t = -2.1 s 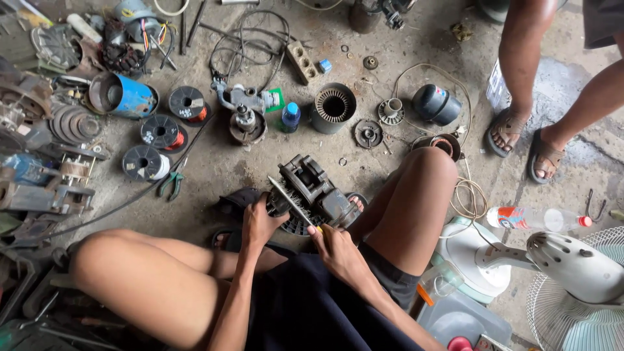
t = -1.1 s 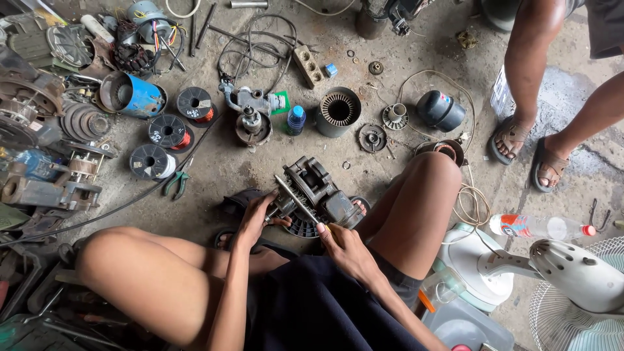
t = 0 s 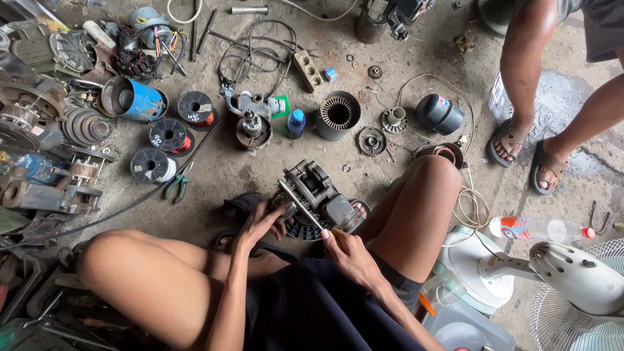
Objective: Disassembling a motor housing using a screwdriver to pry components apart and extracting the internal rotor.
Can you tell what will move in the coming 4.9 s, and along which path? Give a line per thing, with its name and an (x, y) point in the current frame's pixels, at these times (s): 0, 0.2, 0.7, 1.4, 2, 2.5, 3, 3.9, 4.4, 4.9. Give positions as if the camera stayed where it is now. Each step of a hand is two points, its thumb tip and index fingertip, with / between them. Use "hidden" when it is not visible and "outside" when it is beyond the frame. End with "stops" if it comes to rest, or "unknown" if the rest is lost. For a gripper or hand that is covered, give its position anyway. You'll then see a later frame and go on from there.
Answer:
wire brush with yellow handle: (306, 212) (305, 210) (303, 211) (290, 185) (292, 208) (282, 180) (293, 221) (278, 190) (289, 202) (290, 211)
left hand: (289, 206)/(288, 215) (297, 213)/(286, 202) (293, 211)/(288, 208) (297, 210)/(285, 206) (297, 211)/(280, 206) (297, 213)/(281, 204) (297, 222)/(279, 211) (292, 217)/(278, 210) (296, 222)/(280, 217) (292, 220)/(278, 210)
right hand: (322, 232)/(329, 255) (321, 232)/(329, 256) (320, 232)/(325, 253) (304, 212)/(311, 229) (301, 223)/(309, 243) (294, 207)/(302, 228) (304, 236)/(312, 256) (291, 215)/(300, 232) (304, 225)/(311, 243) (302, 230)/(310, 244)

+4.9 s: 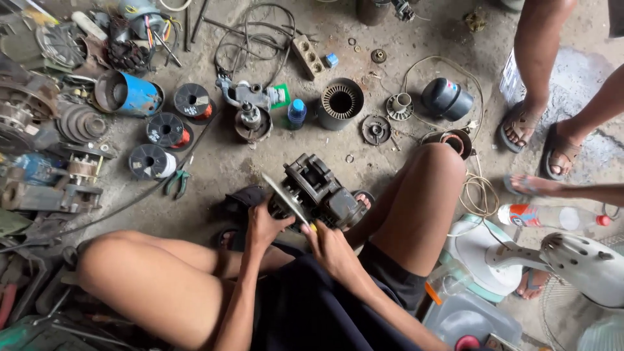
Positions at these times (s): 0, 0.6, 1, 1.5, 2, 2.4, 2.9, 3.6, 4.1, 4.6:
wire brush with yellow handle: (291, 204) (284, 199) (288, 196) (282, 174) (285, 200) (291, 198) (298, 218) (290, 200) (296, 207) (280, 188)
right hand: (304, 222)/(313, 236) (300, 219)/(310, 233) (299, 217)/(309, 231) (298, 203)/(306, 220) (303, 226)/(314, 240) (307, 224)/(316, 239) (311, 237)/(320, 251) (308, 222)/(316, 242) (308, 227)/(316, 243) (295, 216)/(305, 231)

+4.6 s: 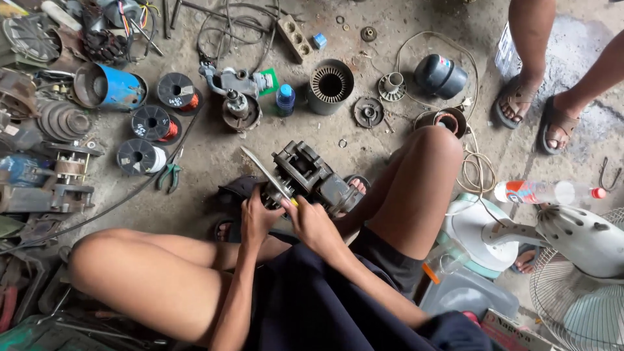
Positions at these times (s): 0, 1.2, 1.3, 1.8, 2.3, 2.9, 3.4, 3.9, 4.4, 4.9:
wire brush with yellow handle: (270, 178) (274, 170) (281, 183) (287, 194) (269, 165) (282, 187) (267, 163) (289, 191) (258, 162) (273, 189)
left hand: (285, 206)/(267, 187) (287, 204)/(280, 203) (287, 204)/(278, 202) (288, 203)/(274, 200) (286, 198)/(274, 196) (287, 200)/(268, 186) (285, 200)/(266, 184) (291, 197)/(274, 181) stops
right hand: (286, 206)/(296, 220) (290, 196)/(296, 216) (297, 207)/(307, 226) (300, 213)/(311, 223) (283, 194)/(296, 206) (295, 211)/(306, 221) (285, 192)/(295, 204) (302, 208)/(308, 227) (276, 187)/(288, 201) (287, 207)/(299, 223)

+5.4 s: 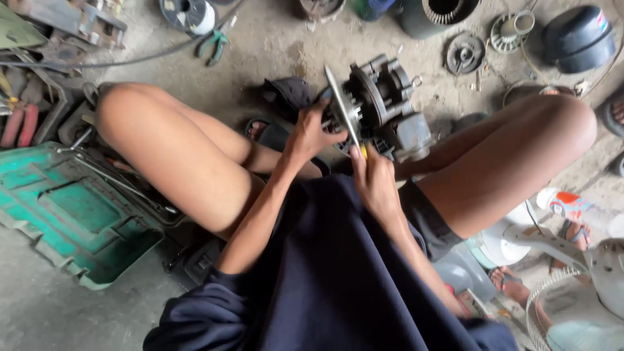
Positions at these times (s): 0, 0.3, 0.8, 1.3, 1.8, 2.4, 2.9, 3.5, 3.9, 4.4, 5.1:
wire brush with yellow handle: (346, 115) (344, 129) (348, 81) (348, 120) (350, 104) (349, 119) (346, 94) (341, 131) (339, 134) (340, 95) (346, 98)
right hand: (351, 146)/(354, 165) (352, 154)/(353, 172) (354, 124)/(353, 144) (354, 146)/(358, 167) (355, 134)/(354, 155) (357, 147)/(356, 170) (351, 130)/(353, 150) (353, 152)/(355, 172) (349, 156)/(353, 173) (347, 129)/(351, 145) (350, 131)/(351, 153)

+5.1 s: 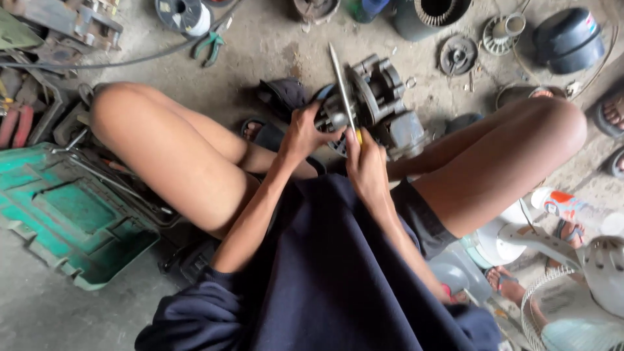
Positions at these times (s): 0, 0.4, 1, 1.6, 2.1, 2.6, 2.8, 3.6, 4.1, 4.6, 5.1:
wire brush with yellow handle: (344, 95) (354, 106) (355, 121) (346, 90) (351, 82) (359, 136) (347, 78) (378, 127) (366, 138) (363, 137) (348, 136)
left hand: (348, 126)/(333, 110) (345, 125)/(332, 110) (344, 129)/(332, 116) (344, 125)/(330, 110) (346, 129)/(333, 110) (346, 128)/(337, 111) (346, 131)/(336, 108) (345, 127)/(332, 103) (347, 125)/(332, 103) (346, 127)/(334, 98) (339, 124)/(325, 111)
right hand: (348, 127)/(349, 149) (355, 136)/(356, 158) (364, 154)/(364, 179) (356, 127)/(359, 152) (361, 126)/(360, 152) (366, 159)/(368, 180) (355, 120)/(358, 149) (399, 158)/(379, 183) (384, 163)/(375, 189) (380, 164)/(374, 191) (355, 155)/(359, 175)

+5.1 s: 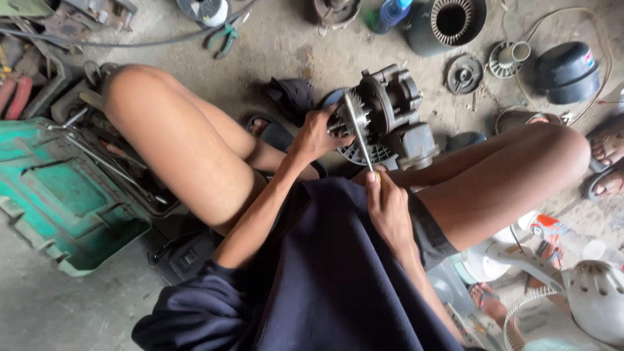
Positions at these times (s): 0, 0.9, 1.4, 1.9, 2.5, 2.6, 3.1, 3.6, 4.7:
wire brush with yellow handle: (362, 141) (356, 91) (377, 124) (360, 136) (347, 100) (359, 125) (364, 75) (362, 125) (345, 85)
metal pump housing with rotor: (381, 111) (384, 109) (384, 104) (383, 110) (386, 107) (388, 108) (390, 99) (383, 108) (386, 106)
left hand: (351, 128)/(338, 114) (361, 130)/(346, 123) (358, 129)/(343, 113) (360, 133)/(346, 108) (363, 131)/(344, 103) (357, 128)/(344, 105) (366, 125)/(352, 103) (362, 124)/(348, 109) (364, 127)/(347, 108)
right hand: (368, 161)/(369, 182) (367, 130)/(362, 152) (387, 160)/(373, 178) (371, 160)/(368, 183) (361, 138)/(360, 161) (369, 150)/(367, 173) (375, 116)/(370, 143) (370, 144)/(370, 170) (360, 122)/(359, 147)

